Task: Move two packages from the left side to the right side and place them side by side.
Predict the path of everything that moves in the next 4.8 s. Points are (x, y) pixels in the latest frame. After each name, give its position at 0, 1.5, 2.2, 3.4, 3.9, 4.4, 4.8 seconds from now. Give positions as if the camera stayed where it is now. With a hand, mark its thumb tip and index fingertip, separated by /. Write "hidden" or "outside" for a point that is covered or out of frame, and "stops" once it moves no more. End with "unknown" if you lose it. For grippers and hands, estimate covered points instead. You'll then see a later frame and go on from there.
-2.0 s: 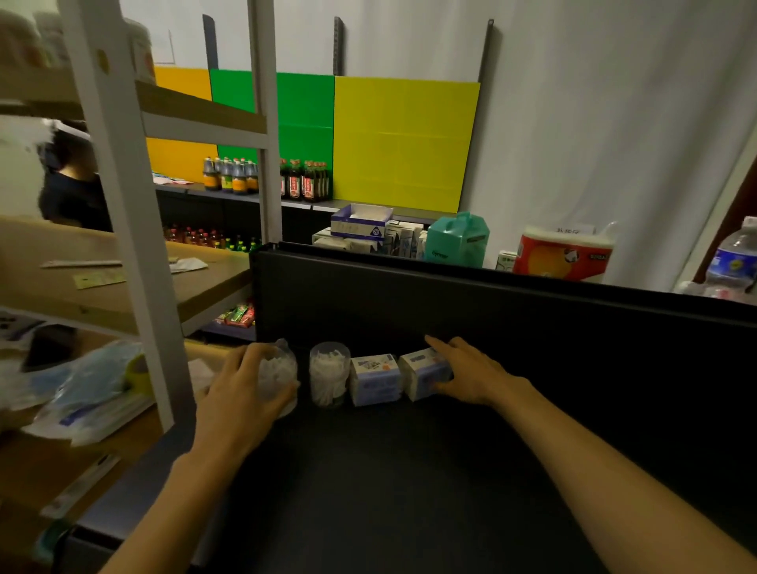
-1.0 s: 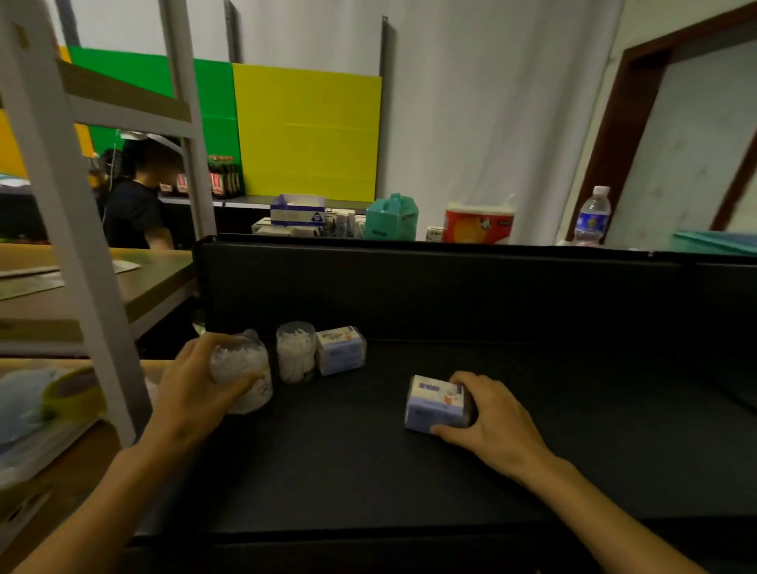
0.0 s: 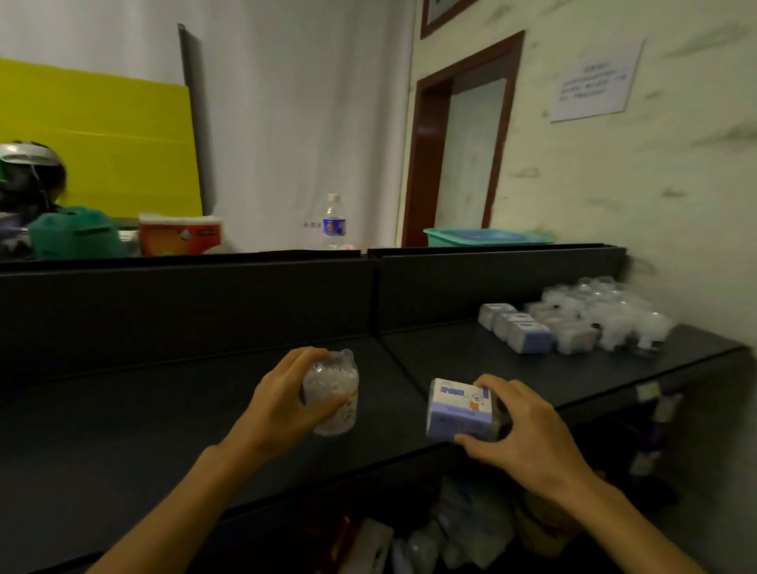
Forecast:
bear-shaped clear jar of floss picks: (332, 393) (516, 286) (635, 286) (709, 290) (680, 316) stops
purple and white box: (461, 411) (534, 352) stops
left hand: (341, 398)/(334, 354) (518, 293)/(514, 265) (638, 292)/(628, 265) (716, 291)/(701, 270) (690, 315)/(672, 294) (660, 304)/(636, 277) (589, 324)/(557, 293)
right hand: (455, 441)/(471, 379) (549, 354)/(538, 316) (666, 305)/(652, 282) (725, 317)/(712, 304) (716, 317)/(701, 303) (673, 292)/(659, 271) (598, 299)/(581, 273)

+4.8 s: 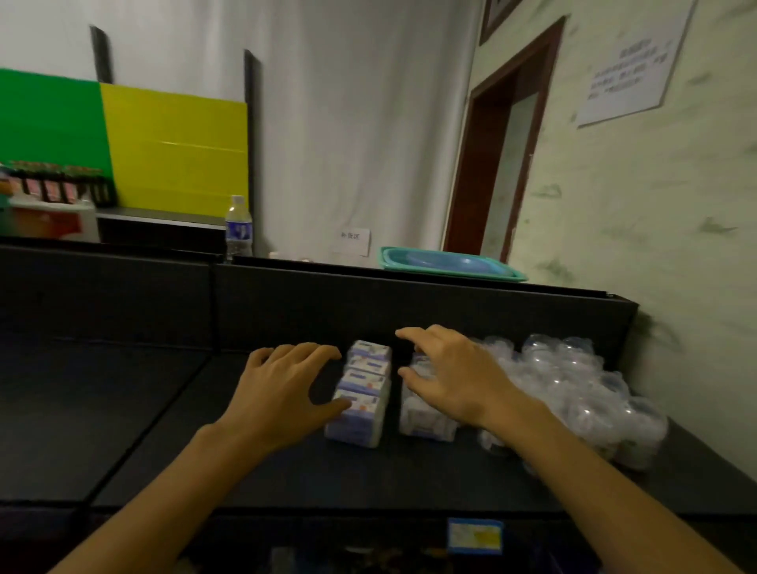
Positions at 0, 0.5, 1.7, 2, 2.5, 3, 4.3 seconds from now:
left hand: (355, 400)/(344, 343) outside outside outside outside outside outside
right hand: (394, 365)/(389, 320) (26, 381)/(40, 329) outside outside outside outside outside

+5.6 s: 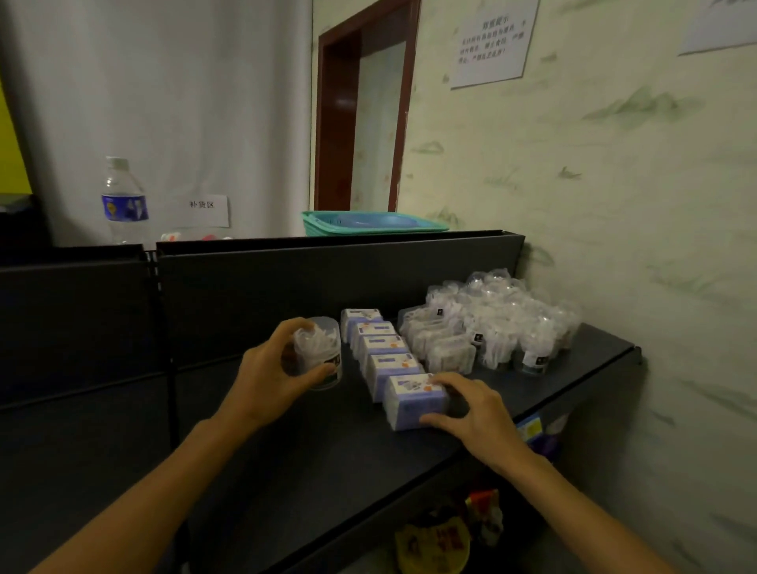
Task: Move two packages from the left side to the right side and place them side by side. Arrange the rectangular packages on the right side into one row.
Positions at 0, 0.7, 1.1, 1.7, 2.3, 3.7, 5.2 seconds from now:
clear cylindrical jar of floss picks: (318, 353) (424, 305) (491, 315) (526, 359) (521, 365) stops
group of three purple and white boxes: (374, 335) (374, 335) (374, 335) (374, 335) (374, 335) (374, 335) (315, 351)
left hand: (328, 371)/(318, 324) (438, 322)/(430, 280) (509, 328)/(505, 289) (556, 370)/(536, 334) (555, 369)/(524, 333) (361, 356)/(335, 327) (316, 349)/(292, 323)
right hand: (421, 417)/(428, 380) (496, 340)/(487, 316) (548, 317)/(539, 295) (566, 308)/(556, 290) (567, 314)/(555, 292) (413, 330)/(404, 298) (302, 347)/(298, 319)

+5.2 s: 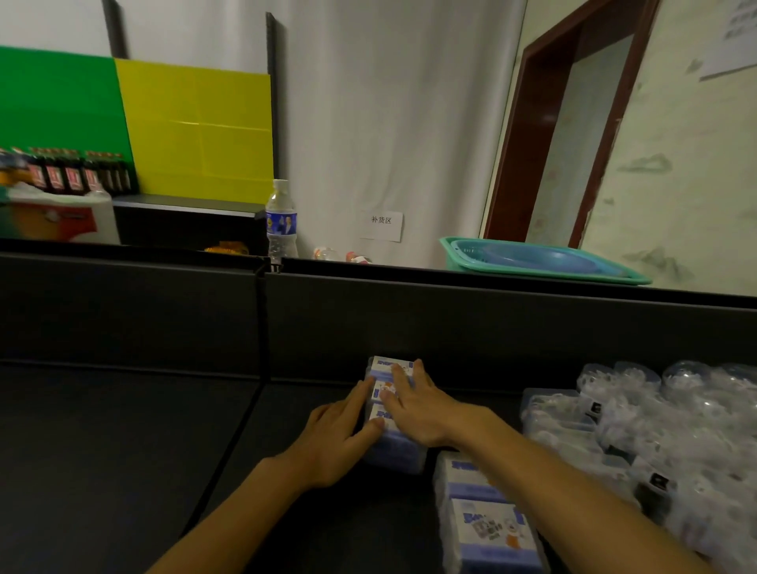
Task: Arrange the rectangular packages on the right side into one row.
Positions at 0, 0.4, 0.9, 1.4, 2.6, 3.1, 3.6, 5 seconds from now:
purple and white box: (471, 479) (471, 479) (471, 479) (471, 479) (471, 479) (459, 474) (333, 477) (303, 454)
purple and white box: (492, 538) (492, 538) (492, 538) (492, 538) (492, 538) (466, 541) (327, 544) (289, 522)
group of three purple and white boxes: (393, 412) (319, 409) (310, 398) (316, 396) (309, 407) stops
left hand: (386, 414)/(376, 370) (310, 414)/(310, 370) (298, 400)/(301, 355) (306, 391)/(298, 355) (429, 453)/(426, 392) (467, 522)/(459, 454) (304, 551)/(328, 456) (280, 437)/(271, 395)
right hand: (380, 401)/(393, 365) (309, 391)/(329, 358) (306, 393)/(328, 360) (312, 395)/(338, 359) (456, 456)/(461, 390) (482, 526)/(483, 455) (331, 528)/(348, 456) (275, 506)/(347, 399)

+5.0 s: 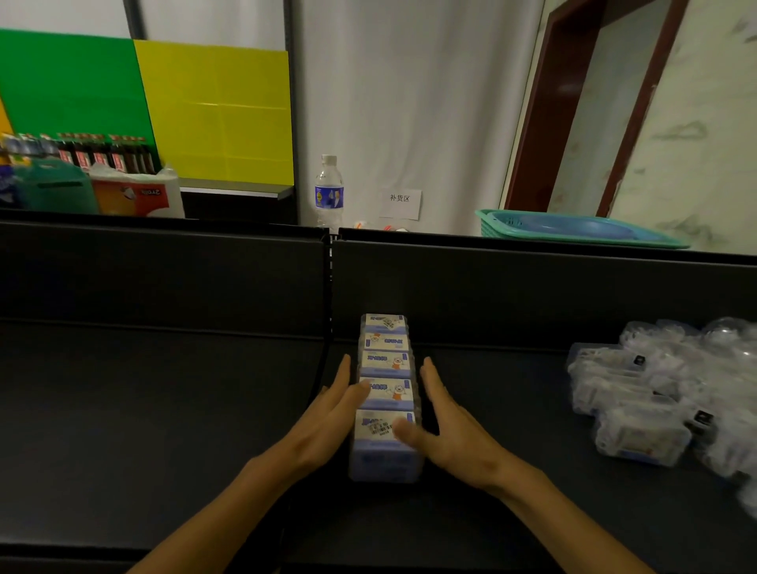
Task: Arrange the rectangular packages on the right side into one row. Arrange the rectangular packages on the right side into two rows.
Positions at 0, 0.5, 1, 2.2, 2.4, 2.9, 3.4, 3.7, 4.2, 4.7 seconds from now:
group of clear rectangular floss boxes: (625, 402) (625, 402) (625, 402) (625, 402) (625, 402) (605, 402) (539, 385) (536, 378) (529, 371) (502, 355)
left hand: (371, 377)/(351, 346) (377, 359)/(378, 340) (375, 343)/(376, 324) (583, 430)/(555, 355) (644, 445)/(583, 353) (640, 439)/(577, 354) (574, 425)/(517, 340) (582, 420)/(514, 332) (553, 408)/(514, 330) (530, 392)/(481, 325)
right hand: (386, 425)/(421, 348) (391, 354)/(396, 334) (390, 338)/(396, 324) (634, 394)/(640, 344) (636, 378)/(635, 338) (581, 367)/(574, 342) (535, 348)/(534, 320) (542, 348)/(530, 333) (536, 363)/(528, 331) (503, 350)/(506, 324)

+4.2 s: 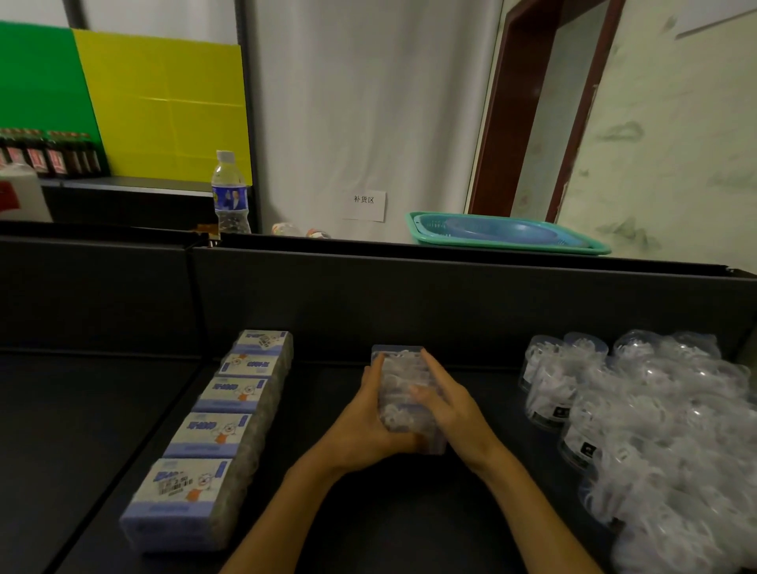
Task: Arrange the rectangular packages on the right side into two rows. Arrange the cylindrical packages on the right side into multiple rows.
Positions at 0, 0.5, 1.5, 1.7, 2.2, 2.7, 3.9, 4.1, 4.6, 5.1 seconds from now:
group of clear rectangular floss boxes: (405, 396) (383, 376) (378, 378) (378, 375) (382, 383) stops
group of clear cylindrical floss jars: (567, 376) (567, 376) (567, 376) (567, 376) (567, 376) (567, 376) (568, 383) (547, 386) (509, 391) (498, 391)
left hand: (423, 441)/(393, 349) (402, 422)/(364, 342) (394, 419)/(358, 342) (394, 419)/(361, 344) (411, 407)/(374, 323) (527, 402)/(495, 336) (566, 370)/(531, 346) (535, 371)/(514, 355) (503, 363)/(476, 334) (495, 360)/(473, 332)
right hand: (404, 389)/(418, 347) (384, 371)/(397, 339) (391, 364)/(397, 338) (383, 367)/(397, 338) (399, 360)/(421, 324) (565, 379)/(564, 324) (590, 367)/(583, 335) (569, 369)/(561, 335) (526, 367)/(520, 336) (511, 360)/(513, 333)

